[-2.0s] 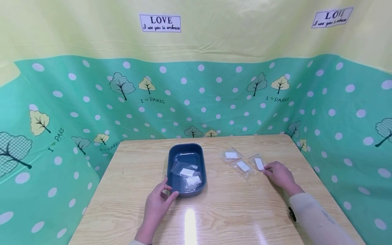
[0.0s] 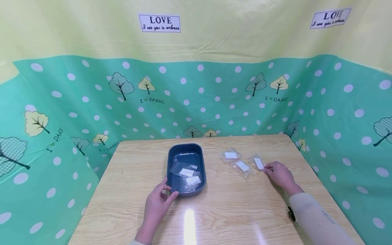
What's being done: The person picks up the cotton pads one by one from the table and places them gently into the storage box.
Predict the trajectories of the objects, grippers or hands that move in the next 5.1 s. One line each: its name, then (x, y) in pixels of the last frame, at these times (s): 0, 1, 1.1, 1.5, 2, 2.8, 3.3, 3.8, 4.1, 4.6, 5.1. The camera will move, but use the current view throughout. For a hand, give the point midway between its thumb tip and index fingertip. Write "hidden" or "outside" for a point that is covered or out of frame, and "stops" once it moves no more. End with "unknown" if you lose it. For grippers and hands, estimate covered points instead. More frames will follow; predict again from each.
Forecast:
white cotton pad in clear bag: (258, 163) (255, 156) (253, 155) (242, 154) (228, 156) (206, 162) (197, 169) (193, 174) (186, 180) stops
right hand: (264, 171) (261, 162) (258, 160) (247, 158) (233, 161) (212, 168) (201, 176) (196, 179) (190, 181) (188, 191) (204, 177)

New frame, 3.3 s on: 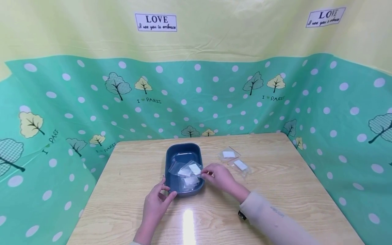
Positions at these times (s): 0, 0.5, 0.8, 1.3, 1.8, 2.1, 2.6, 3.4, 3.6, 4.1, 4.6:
white cotton pad in clear bag: (195, 169) (191, 174) (184, 179) stops
right hand: (199, 176) (194, 178) (189, 181) (186, 191) (202, 176) (235, 168) (239, 172) stops

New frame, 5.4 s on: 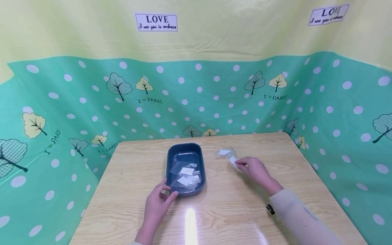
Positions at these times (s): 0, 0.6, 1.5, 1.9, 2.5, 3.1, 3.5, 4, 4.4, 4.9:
white cotton pad in clear bag: (233, 161) (209, 159) (187, 168) stops
white cotton pad in clear bag: (224, 152) (224, 152) (224, 152) (224, 152) (224, 153) (224, 156) (224, 156) (218, 155) (214, 154) (202, 153)
right hand: (235, 165) (209, 165) (189, 172) (199, 174) (217, 160) (221, 166) (223, 165) (220, 160) (216, 158) (205, 159)

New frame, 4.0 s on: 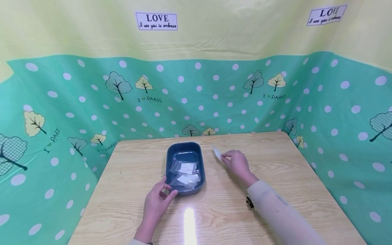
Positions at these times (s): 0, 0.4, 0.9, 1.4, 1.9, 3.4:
white cotton pad in clear bag: (217, 154) (213, 152) (202, 152) (194, 157) (192, 160) (188, 159)
right hand: (220, 159) (215, 157) (205, 158) (198, 164) (195, 166) (188, 165)

